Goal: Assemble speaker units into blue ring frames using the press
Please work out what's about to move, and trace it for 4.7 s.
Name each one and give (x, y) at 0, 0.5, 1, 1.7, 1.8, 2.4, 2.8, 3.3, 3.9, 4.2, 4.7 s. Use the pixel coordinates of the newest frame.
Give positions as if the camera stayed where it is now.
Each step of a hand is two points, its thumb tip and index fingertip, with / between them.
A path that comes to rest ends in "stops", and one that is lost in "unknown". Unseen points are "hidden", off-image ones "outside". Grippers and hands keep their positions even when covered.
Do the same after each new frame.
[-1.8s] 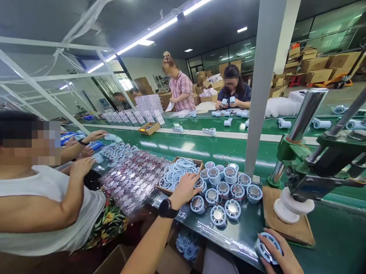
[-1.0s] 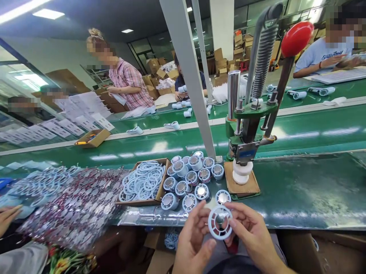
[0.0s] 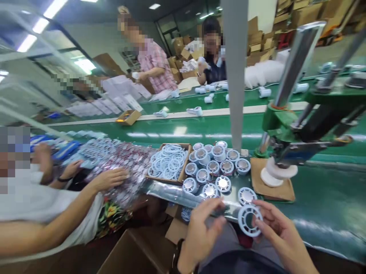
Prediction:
blue spoked ring frame: (250, 220) (243, 222) (236, 223) (226, 219) (227, 221) (233, 226) (209, 252) hidden hidden hidden hidden
blue spoked ring frame: hidden hidden (184, 185) (202, 207) (203, 208) (206, 214) (173, 214) (154, 232) (221, 232) (224, 231) (225, 229)
left hand: (219, 210)/(219, 197) (181, 163)/(175, 157) (167, 177)/(189, 170) (188, 196)/(206, 188) (189, 197)/(206, 188) (189, 205)/(208, 196) (156, 211)/(172, 198) (139, 228)/(156, 212) (203, 219)/(221, 202) (205, 217)/(224, 202) (208, 216)/(225, 203)

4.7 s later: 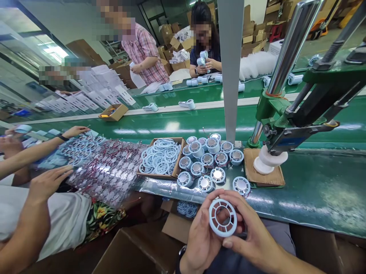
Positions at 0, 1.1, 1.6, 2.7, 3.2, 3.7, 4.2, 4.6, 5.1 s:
blue spoked ring frame: (222, 218) (229, 227) (227, 229) (225, 225) (225, 227) (225, 212) (228, 207) (230, 219) (231, 217)
left hand: (205, 207)/(222, 193) (222, 239)/(218, 216) (211, 219)/(214, 223) (220, 232)/(213, 218) (215, 227)/(213, 216) (223, 208)/(222, 211) (225, 225)/(221, 193) (229, 245)/(220, 199) (231, 238)/(220, 195)
right hand: (222, 243)/(217, 199) (223, 272)/(232, 210) outside/(228, 212) (233, 236)/(230, 206) (230, 239)/(234, 201) unknown

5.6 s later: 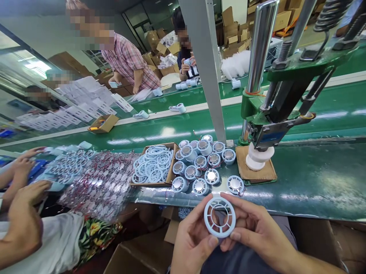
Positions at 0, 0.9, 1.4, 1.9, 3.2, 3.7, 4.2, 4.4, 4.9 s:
blue spoked ring frame: (220, 217) (220, 240) (225, 216) (236, 193) hidden hidden (257, 156) (257, 156) (277, 155)
blue cylindrical speaker unit with wires: (235, 186) (235, 186) (235, 186) (236, 195) (256, 162) (256, 162) (256, 162) (256, 162) (276, 158)
blue cylindrical speaker unit with wires: (212, 177) (212, 177) (212, 177) (212, 177) (212, 177) (212, 177) (211, 177) (218, 182) (222, 180)
left hand: (218, 239)/(212, 196) (216, 232)/(217, 226) (225, 228)/(220, 203) (236, 202)/(234, 182) (263, 165)/(261, 150) (264, 169)/(249, 142) (228, 191)/(227, 174) (232, 197)/(235, 184) (225, 194)/(235, 178)
right hand: (228, 238)/(219, 195) (219, 243)/(212, 230) (235, 205)/(226, 195) (239, 198)/(238, 180) unknown

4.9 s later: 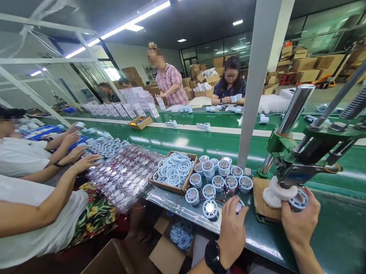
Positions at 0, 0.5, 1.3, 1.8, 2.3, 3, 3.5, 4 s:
blue spoked ring frame: (299, 198) (365, 215) stops
blue cylindrical speaker unit with wires: (297, 201) (361, 217) stops
blue cylindrical speaker unit with wires: (236, 206) (239, 213) (249, 223) (250, 221) (255, 219) stops
blue cylindrical speaker unit with wires: (210, 210) (212, 196) (208, 201) stops
blue spoked ring frame: hidden hidden hidden hidden (217, 199) (248, 240) stops
left hand: (237, 222)/(250, 209) (222, 213)/(228, 200) (206, 188)/(207, 178) (186, 169)/(184, 165) (210, 203)/(215, 202) (249, 267)/(238, 221) (253, 265)/(243, 221) (248, 263)/(239, 221)
right hand: (283, 195)/(303, 187) (286, 221)/(286, 201) (250, 230)/(240, 224) (252, 232)/(241, 220) (256, 231)/(252, 215) (260, 242)/(250, 223) (267, 241)/(252, 221) (267, 240)/(253, 219)

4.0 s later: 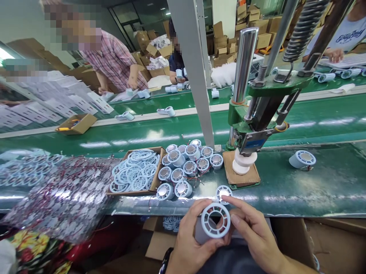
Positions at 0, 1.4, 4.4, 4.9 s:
blue cylindrical speaker unit with wires: (224, 195) (221, 200) (267, 161) (283, 164)
blue spoked ring frame: (216, 220) (221, 198) (269, 158) (285, 161)
left hand: (218, 240)/(208, 203) (218, 206)/(219, 188) (155, 177)/(154, 171) (129, 178)/(130, 181)
right hand: (233, 212)/(220, 197) (229, 208)/(213, 178) (250, 162)/(269, 147) unknown

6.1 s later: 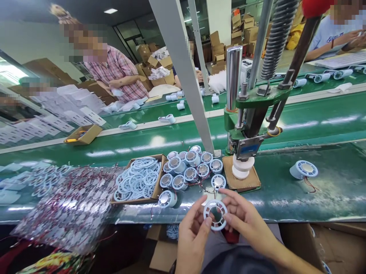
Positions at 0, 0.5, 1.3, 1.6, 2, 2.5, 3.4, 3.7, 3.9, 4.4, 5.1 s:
blue spoked ring frame: hidden hidden hidden (126, 179) (198, 202) (225, 218) (224, 227) (222, 228) (220, 250) (211, 249) (218, 245)
left hand: (211, 215)/(208, 199) (217, 230)/(206, 201) (131, 219)/(135, 217) (133, 175)/(130, 177) (180, 208)/(186, 207) (231, 241)/(215, 201) (233, 250)/(219, 210) (232, 252)/(219, 211) (225, 262)/(219, 236) (218, 269)/(205, 231) (232, 272)/(212, 226)
right hand: (221, 217)/(214, 196) (220, 217)/(212, 201) (233, 196)/(232, 191) (238, 200)/(234, 193) (237, 212)/(228, 201) (228, 216)/(220, 194) (237, 214)/(224, 191) (236, 215)/(222, 192) (242, 211)/(233, 195) (228, 227)/(217, 217) (230, 264)/(215, 228)

